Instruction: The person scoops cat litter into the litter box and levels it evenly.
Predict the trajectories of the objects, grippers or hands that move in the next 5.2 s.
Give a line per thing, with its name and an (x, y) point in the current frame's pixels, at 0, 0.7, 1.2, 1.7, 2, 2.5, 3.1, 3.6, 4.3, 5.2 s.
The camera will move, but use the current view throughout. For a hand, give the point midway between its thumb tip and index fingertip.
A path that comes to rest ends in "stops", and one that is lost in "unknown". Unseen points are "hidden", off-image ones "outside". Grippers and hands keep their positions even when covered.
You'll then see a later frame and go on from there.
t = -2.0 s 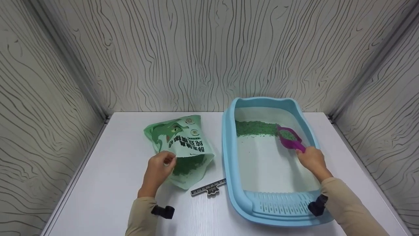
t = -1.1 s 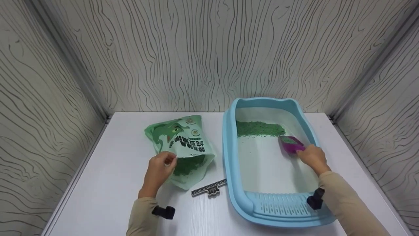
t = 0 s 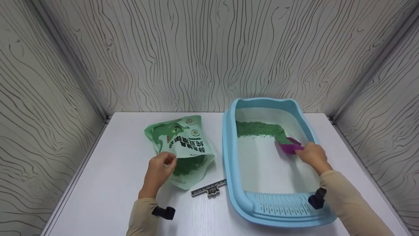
purple plastic scoop: (291, 146) (281, 145) (274, 145) (265, 144) (258, 144) (247, 143) (245, 144) (248, 146) (261, 146) (283, 148)
right hand: (305, 159) (295, 157) (288, 157) (277, 157) (271, 156) (259, 154) (256, 156) (262, 157) (275, 159) (297, 160)

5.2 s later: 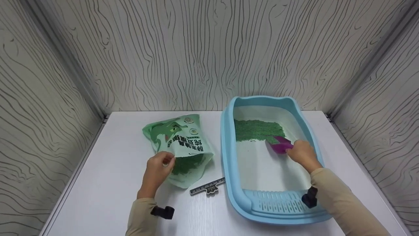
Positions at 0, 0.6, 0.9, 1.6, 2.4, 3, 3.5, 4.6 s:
purple plastic scoop: (282, 146) (293, 147) (290, 147) (265, 141) (249, 141) (277, 141) (285, 138) (278, 137)
right hand: (295, 157) (306, 158) (304, 158) (279, 152) (264, 152) (289, 153) (298, 152) (294, 151)

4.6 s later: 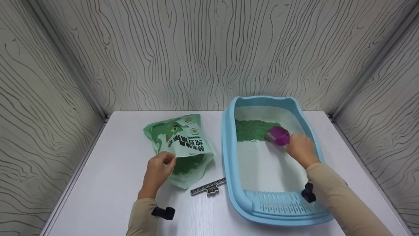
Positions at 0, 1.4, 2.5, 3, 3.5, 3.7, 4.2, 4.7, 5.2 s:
purple plastic scoop: (280, 137) (288, 136) (275, 150) (271, 153) (267, 153) (265, 153) (254, 156) (235, 166) (222, 173)
right hand: (295, 152) (303, 153) (295, 168) (292, 174) (290, 176) (289, 176) (279, 181) (260, 189) (247, 196)

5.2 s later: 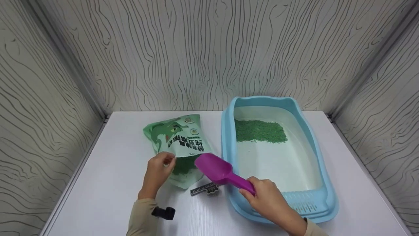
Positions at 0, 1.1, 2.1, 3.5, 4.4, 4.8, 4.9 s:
purple plastic scoop: (222, 172) (205, 183) (190, 176) (193, 178) (197, 182) (196, 186) (197, 187)
right hand: (247, 195) (226, 199) (206, 193) (207, 202) (215, 209) (216, 215) (217, 215)

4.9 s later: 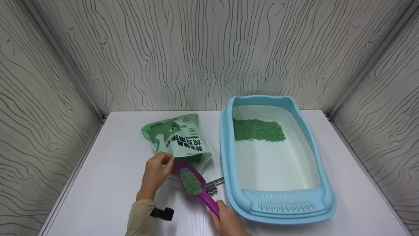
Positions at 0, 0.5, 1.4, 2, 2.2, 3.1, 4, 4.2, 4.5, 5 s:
purple plastic scoop: (196, 187) (198, 186) (203, 185) (212, 180) (215, 179) (236, 161) (259, 149) (264, 146) (266, 145) (272, 140)
right hand: (216, 215) (219, 215) (227, 214) (237, 211) (239, 209) (258, 191) (281, 178) (285, 175) (288, 172) (294, 167)

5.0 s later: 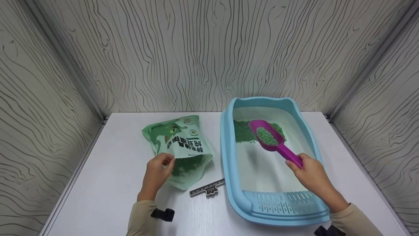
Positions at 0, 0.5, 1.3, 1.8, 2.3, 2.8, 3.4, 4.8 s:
purple plastic scoop: (273, 141) (279, 139) (289, 140) (294, 145) (294, 150) (294, 150) (282, 150) (247, 144)
right hand: (295, 168) (300, 164) (308, 162) (310, 164) (309, 166) (307, 163) (297, 160) (263, 155)

